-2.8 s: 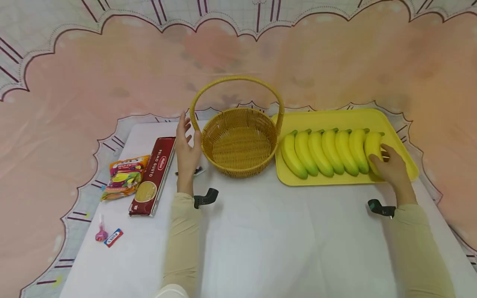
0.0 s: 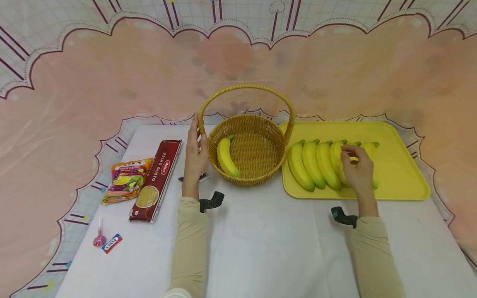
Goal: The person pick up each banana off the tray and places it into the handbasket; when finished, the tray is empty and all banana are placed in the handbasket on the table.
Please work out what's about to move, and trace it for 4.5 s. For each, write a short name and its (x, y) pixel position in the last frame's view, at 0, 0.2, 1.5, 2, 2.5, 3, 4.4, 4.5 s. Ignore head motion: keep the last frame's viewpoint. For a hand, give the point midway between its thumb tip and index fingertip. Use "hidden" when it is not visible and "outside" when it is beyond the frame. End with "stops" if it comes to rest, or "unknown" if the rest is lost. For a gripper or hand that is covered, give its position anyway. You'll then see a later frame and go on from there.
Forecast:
yellow banana: (370, 161) (370, 161) (325, 163) (290, 168) (270, 162) (240, 150) (239, 161) (239, 161)
yellow banana: (353, 155) (353, 155) (353, 155) (353, 155) (353, 155) (353, 155) (351, 167) (352, 167)
right hand: (336, 150) (359, 157) (324, 165) (289, 169) (269, 166) (239, 151) (350, 162) (348, 163)

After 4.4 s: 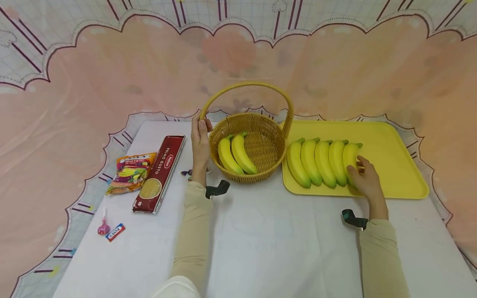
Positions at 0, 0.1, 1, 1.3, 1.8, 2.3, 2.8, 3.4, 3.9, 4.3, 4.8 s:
yellow banana: (350, 162) (351, 163) (284, 159) (257, 146) (248, 147) stops
yellow banana: (337, 162) (337, 162) (337, 162) (337, 162) (337, 162) (337, 162) (337, 161) (332, 168) (294, 168) (264, 159) (237, 150)
right hand: (350, 160) (348, 161) (286, 165) (261, 149) (248, 147) (276, 141) (335, 154) (332, 166) (295, 171) (264, 162) (237, 150)

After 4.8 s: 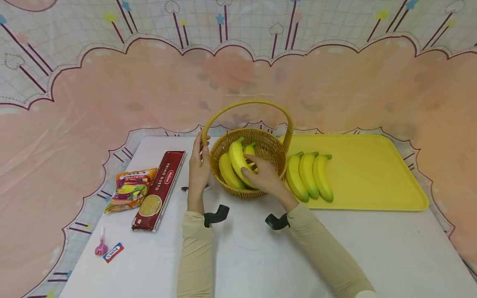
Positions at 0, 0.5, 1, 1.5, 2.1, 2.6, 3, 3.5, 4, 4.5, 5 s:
yellow banana: (321, 176) (321, 176) (321, 176) (323, 173) (322, 173) (298, 170) (272, 162) (248, 157) (235, 159) (237, 164) (237, 164)
right hand: (238, 162) (232, 164) (275, 156) (321, 166) (319, 171) (296, 175) (270, 165) (244, 156) (231, 159) (259, 153) (302, 161)

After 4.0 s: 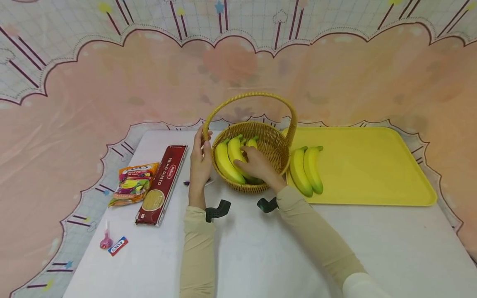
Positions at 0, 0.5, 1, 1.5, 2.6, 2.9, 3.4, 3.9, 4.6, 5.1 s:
yellow banana: (312, 169) (312, 169) (312, 166) (312, 168) (277, 163) (263, 156) (251, 151) (252, 156) stops
yellow banana: (298, 172) (298, 172) (298, 172) (298, 172) (298, 172) (298, 172) (298, 172) (298, 172) (301, 176) (308, 180)
right hand: (233, 155) (261, 148) (306, 157) (308, 168) (274, 167) (260, 158) (247, 153) (254, 151) (293, 164) (302, 167)

